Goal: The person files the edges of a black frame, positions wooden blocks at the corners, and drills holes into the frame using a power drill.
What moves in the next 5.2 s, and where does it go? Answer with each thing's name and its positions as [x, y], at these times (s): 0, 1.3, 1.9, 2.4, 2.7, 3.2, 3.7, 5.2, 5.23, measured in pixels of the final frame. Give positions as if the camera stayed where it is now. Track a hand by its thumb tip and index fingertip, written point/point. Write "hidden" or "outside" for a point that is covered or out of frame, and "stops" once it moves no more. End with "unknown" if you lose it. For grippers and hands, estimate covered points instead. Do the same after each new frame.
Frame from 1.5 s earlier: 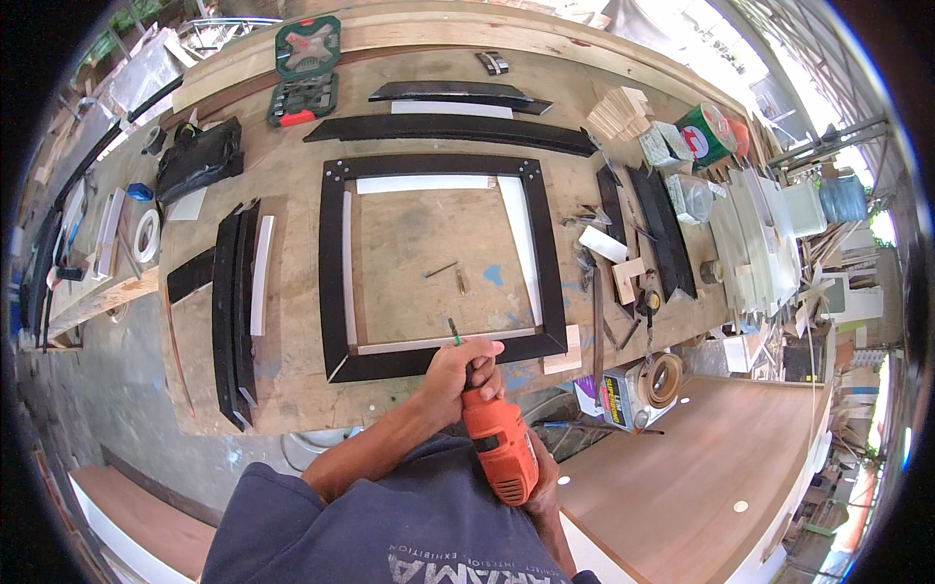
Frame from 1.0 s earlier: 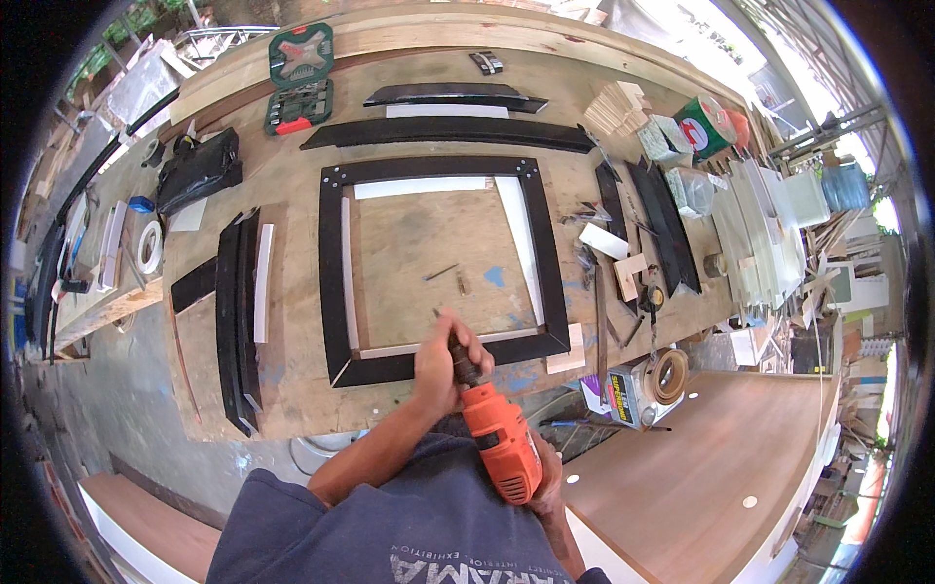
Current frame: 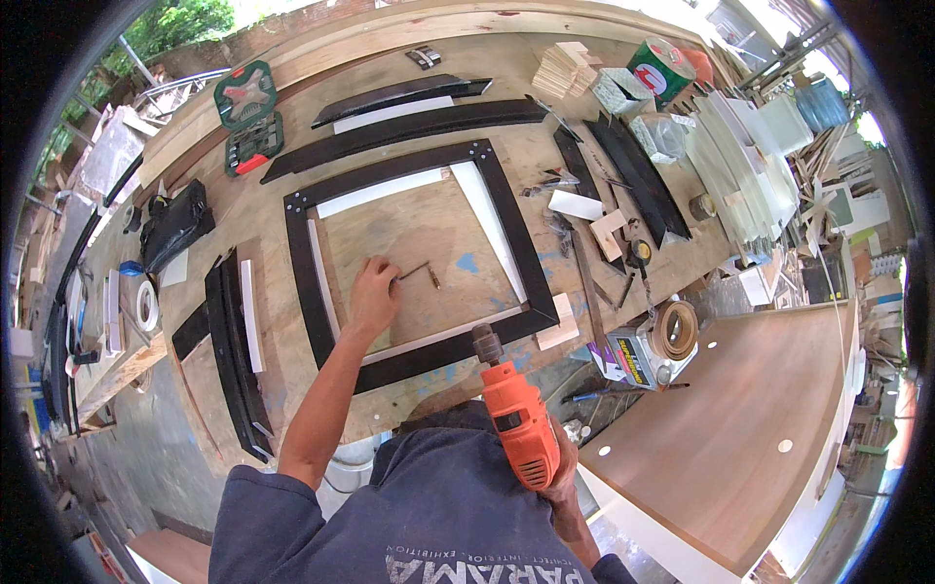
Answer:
orange power drill: [517, 418] [494, 425] [502, 431] [496, 432] [485, 419] [468, 403] [468, 398] [481, 399] [482, 398]
thin dark drill bit: [413, 270] [447, 286] hidden hidden hidden hidden hidden hidden hidden
left hand: [395, 285]/[398, 274] [443, 307]/[436, 263] [432, 300]/[452, 290] [433, 312]/[451, 311] [422, 310]/[433, 322] [406, 288]/[416, 305] [414, 282]/[426, 293] [436, 273]/[439, 291] [436, 273]/[439, 291]
right hand: [512, 459]/[543, 412] [502, 458]/[527, 417] [505, 459]/[526, 418] [499, 463]/[521, 416] [496, 473]/[513, 413] [478, 452]/[499, 384] [479, 451]/[502, 386] [485, 450]/[512, 389] [485, 450]/[512, 389]

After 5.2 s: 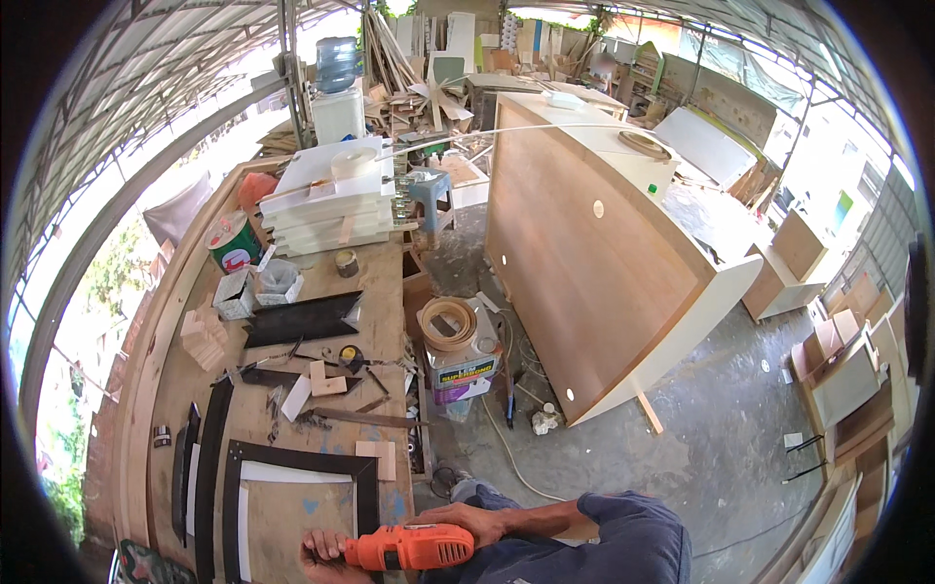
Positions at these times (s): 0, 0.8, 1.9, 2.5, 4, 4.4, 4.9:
orange power drill: [405, 547] [403, 547] [399, 551] [404, 549] [496, 436] [499, 427] [486, 433]
left hand: [298, 539]/[308, 545] [299, 541]/[307, 546] [321, 542]/[339, 545] [323, 543]/[336, 554] [418, 436]/[429, 455] [415, 420]/[427, 436] [404, 417]/[413, 435]
right hand: [452, 560]/[406, 522] [453, 561]/[404, 522] [445, 563]/[396, 524] [443, 554]/[397, 527] [687, 400]/[662, 384] [658, 309]/[572, 281] [696, 275]/[655, 253]

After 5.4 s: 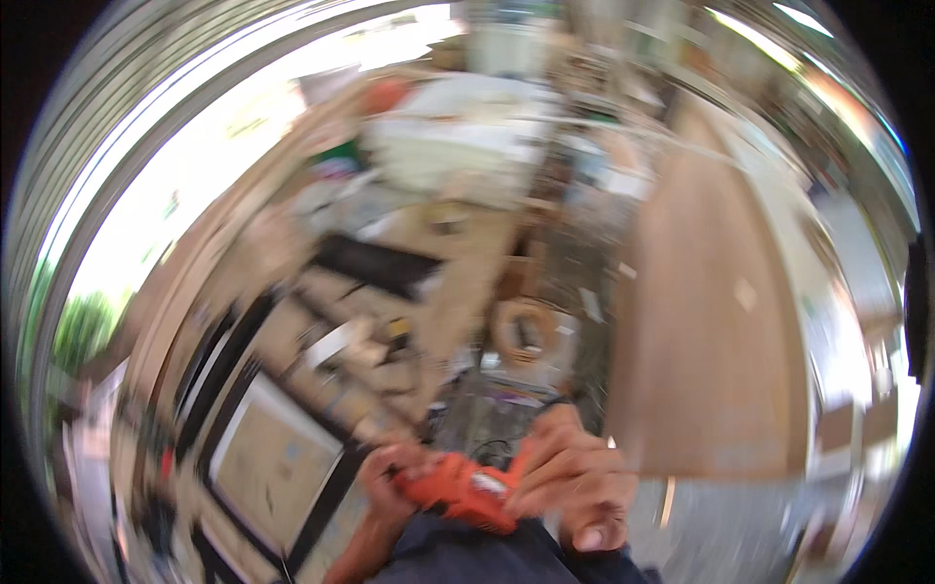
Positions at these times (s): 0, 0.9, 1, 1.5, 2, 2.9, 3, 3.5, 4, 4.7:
orange power drill: [456, 491] [448, 460] [459, 469] [461, 478] [464, 495] [422, 496] [420, 495] [412, 496] [414, 497] [430, 503]
left hand: [389, 446]/[393, 471] [379, 397]/[391, 417] [395, 407]/[406, 428] [394, 422]/[404, 442] [400, 428]/[397, 450] [341, 446]/[355, 457] [334, 442]/[350, 455] [324, 419]/[338, 444] [330, 403]/[331, 444] [339, 406]/[364, 443]
right hand: [589, 567]/[524, 507] [473, 498]/[487, 436] [485, 507]/[504, 448] [492, 524]/[517, 465] [502, 514]/[519, 477] [462, 518]/[460, 465] [454, 519]/[452, 468] [441, 524]/[435, 468] [442, 523]/[438, 470] [458, 521]/[456, 481]

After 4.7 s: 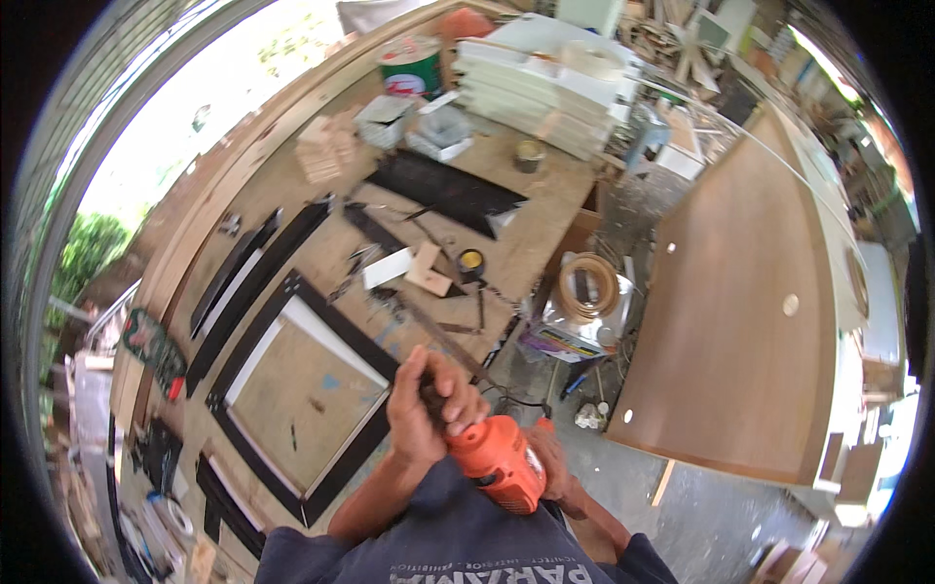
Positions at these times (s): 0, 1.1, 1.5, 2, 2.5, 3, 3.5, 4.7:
orange power drill: [492, 458] [500, 460] [508, 462] [510, 462] [513, 462] [513, 463] [509, 461] [506, 451]
left hand: [409, 346]/[439, 391] [429, 368]/[466, 400] [433, 374]/[471, 404] [434, 373]/[475, 398] [438, 371]/[476, 392] [438, 371]/[478, 392] [437, 369]/[477, 392] [488, 389]/[475, 411]
right hand: [504, 477]/[509, 434] [511, 480]/[529, 432] [515, 472]/[524, 435] [519, 467]/[525, 435] [517, 461]/[520, 438] [518, 461]/[521, 438] [517, 461]/[520, 436] [525, 466]/[530, 425]

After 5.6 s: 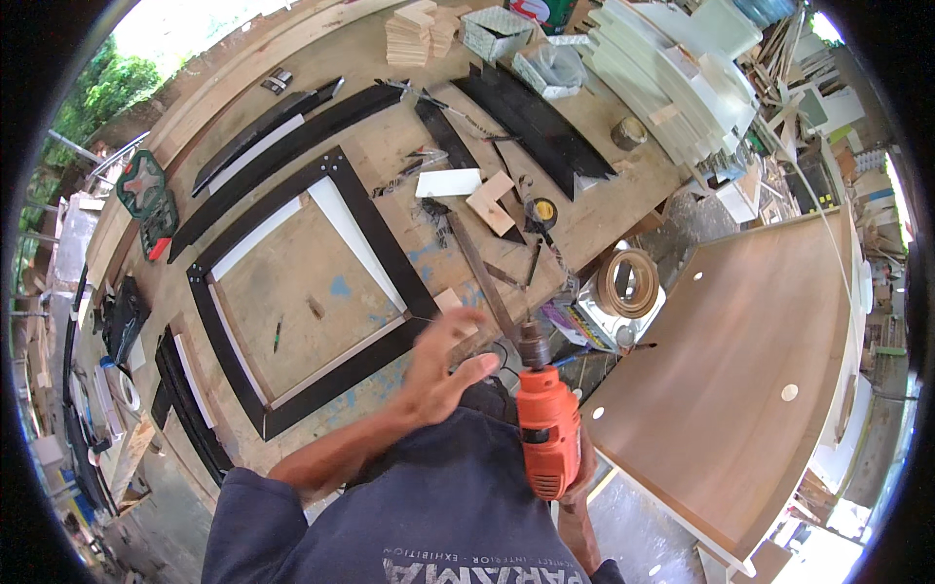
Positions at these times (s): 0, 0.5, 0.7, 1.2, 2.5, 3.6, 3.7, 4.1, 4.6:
orange power drill: [548, 423] [550, 429] [527, 429] [520, 405] [516, 403] [513, 410] [513, 411] [505, 414] [485, 407]
thin dark drill bit: [529, 315] [521, 329] [484, 336] [469, 326] [472, 325] [466, 329] [464, 330] [455, 334] [439, 332]
left hand: [490, 356]/[484, 316] [437, 338]/[425, 284] [437, 338]/[427, 293] [437, 344]/[429, 297] [443, 364]/[438, 303] [434, 365]/[456, 304] [434, 366]/[455, 302] [442, 371]/[447, 276] [441, 374]/[447, 281]
right hand: [530, 455]/[565, 418] [536, 466]/[575, 425] [526, 473]/[562, 427] [531, 458]/[553, 405] [524, 453]/[553, 405] [523, 462]/[554, 412] [524, 463]/[556, 410] [516, 473]/[553, 412] [494, 462]/[532, 398]

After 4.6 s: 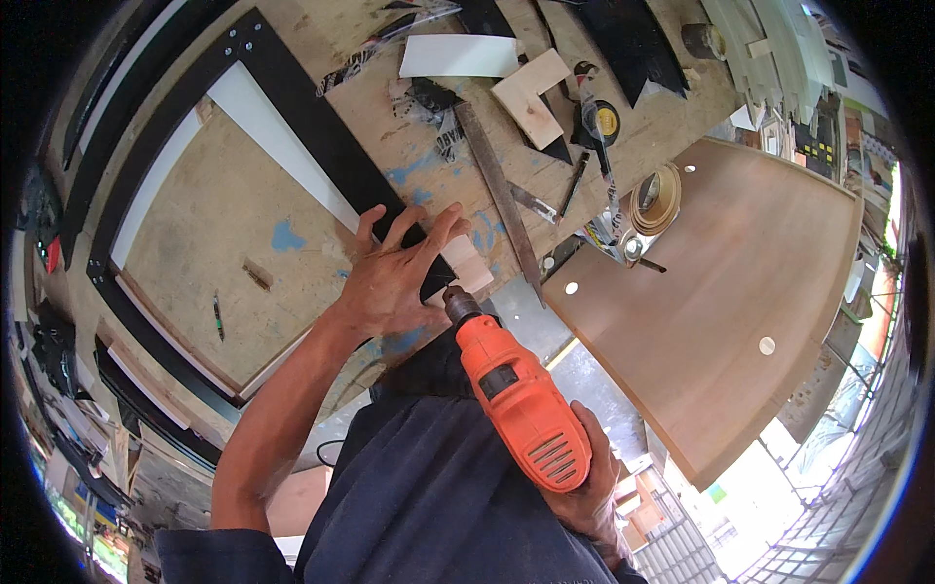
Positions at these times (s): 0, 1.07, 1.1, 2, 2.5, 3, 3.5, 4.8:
orange power drill: [517, 397] [502, 388] [502, 388] [503, 388] [496, 390] [484, 390] [479, 393] [475, 396]
left hand: [442, 321]/[454, 207] [451, 315]/[449, 202] [451, 316]/[449, 201] [449, 315]/[449, 203] [459, 308]/[447, 205] [454, 306]/[452, 214] [458, 306]/[442, 215] [462, 316]/[441, 217]
right hand: [530, 461]/[579, 400] [516, 455]/[565, 391] [515, 455]/[565, 391] [520, 454]/[568, 389] [520, 457]/[560, 391] [486, 474]/[542, 369] [487, 475]/[535, 377] [490, 469]/[531, 380]

